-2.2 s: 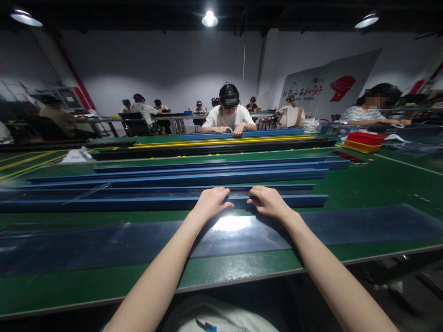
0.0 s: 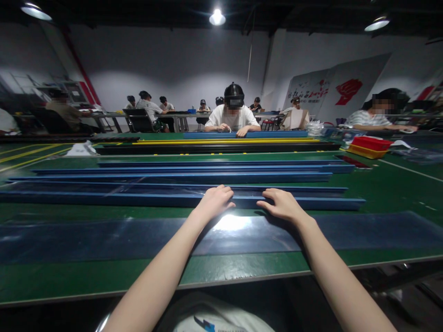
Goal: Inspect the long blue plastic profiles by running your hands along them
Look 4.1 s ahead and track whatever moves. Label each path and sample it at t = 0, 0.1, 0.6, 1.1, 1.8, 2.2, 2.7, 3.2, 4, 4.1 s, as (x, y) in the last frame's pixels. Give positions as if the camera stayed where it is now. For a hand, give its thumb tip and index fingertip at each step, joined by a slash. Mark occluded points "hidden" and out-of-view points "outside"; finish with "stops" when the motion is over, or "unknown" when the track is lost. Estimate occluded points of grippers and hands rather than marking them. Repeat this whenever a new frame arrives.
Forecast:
long blue plastic channel profile: (180, 196) (181, 196) (180, 197) (180, 197) (181, 197) (181, 197) (181, 197) (181, 196) (194, 196) (194, 196)
right hand: (259, 202)/(264, 204) (256, 202)/(261, 203) (255, 203)/(255, 199) (255, 202)/(252, 197) (255, 202)/(252, 197) (256, 202)/(254, 200) (256, 202)/(256, 202) (245, 202)/(248, 203) (264, 201)/(265, 203) (263, 201)/(264, 203)

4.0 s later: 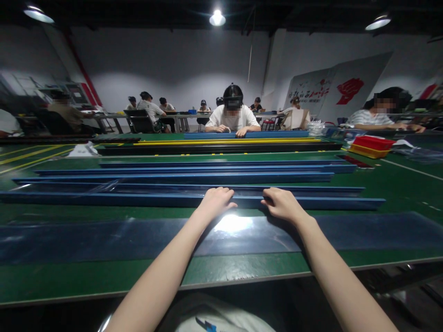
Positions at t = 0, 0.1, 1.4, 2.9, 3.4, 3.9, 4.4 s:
long blue plastic channel profile: (195, 196) (195, 196) (208, 198) stops
right hand: (265, 201)/(266, 203) (264, 201)/(265, 203) (263, 200)/(269, 203) (257, 203)/(253, 197) (257, 204)/(252, 196) (257, 204)/(253, 197) (258, 204)/(255, 201)

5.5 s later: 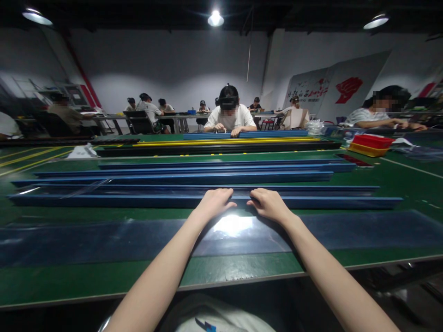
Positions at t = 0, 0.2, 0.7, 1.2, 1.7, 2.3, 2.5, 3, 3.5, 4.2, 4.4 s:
long blue plastic channel profile: (208, 198) (211, 198) (227, 197) (225, 198) (227, 198) (237, 197) (239, 198) (237, 198) (244, 197) stops
right hand: (248, 202)/(253, 203) (249, 201)/(254, 203) (263, 199)/(267, 203) (253, 201)/(259, 202) (249, 200)/(256, 202) (262, 200)/(268, 203) (257, 201)/(264, 203) (251, 200)/(259, 203) (261, 200)/(267, 202) (257, 201)/(259, 200) (257, 201)/(258, 201)

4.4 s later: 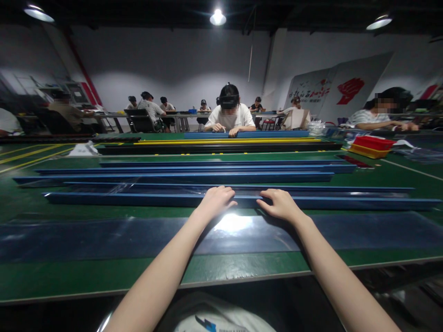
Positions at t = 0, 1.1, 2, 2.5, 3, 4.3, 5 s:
long blue plastic channel profile: (246, 197) (237, 197) stops

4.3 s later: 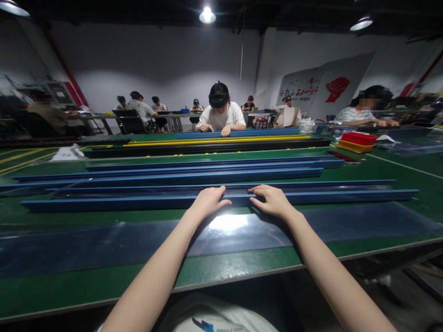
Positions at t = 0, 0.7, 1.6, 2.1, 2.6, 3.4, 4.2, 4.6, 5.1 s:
long blue plastic channel profile: (227, 197) (228, 197) (228, 196) (244, 196) (246, 196) (256, 195) (252, 196) (260, 195) (263, 195)
right hand: (252, 199)/(248, 195) (252, 199)/(249, 196) (246, 198)/(251, 200) (258, 197)/(262, 199) (248, 202)/(252, 201) (253, 198)/(259, 201) (247, 199)/(255, 201) (252, 198)/(259, 201) (251, 199)/(254, 199)

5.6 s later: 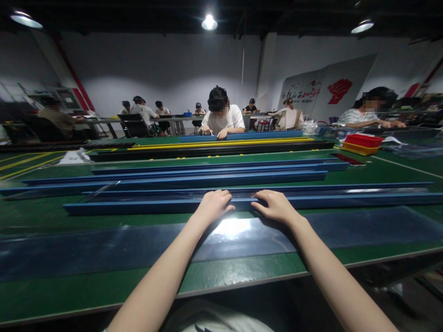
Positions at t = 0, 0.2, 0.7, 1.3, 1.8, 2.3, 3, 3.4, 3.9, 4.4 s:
long blue plastic channel profile: (268, 199) (268, 199) (268, 199) (269, 199) (269, 199) (269, 199) (271, 199) (277, 199) (288, 198) (286, 198)
right hand: (253, 203)/(253, 202) (253, 203)/(253, 201) (253, 203)/(252, 201) (252, 203)/(251, 197) (253, 203)/(250, 197) (253, 203)/(251, 198) (246, 203)/(251, 204) (252, 202)/(256, 205) (262, 202)/(266, 204) (250, 203)/(255, 204)

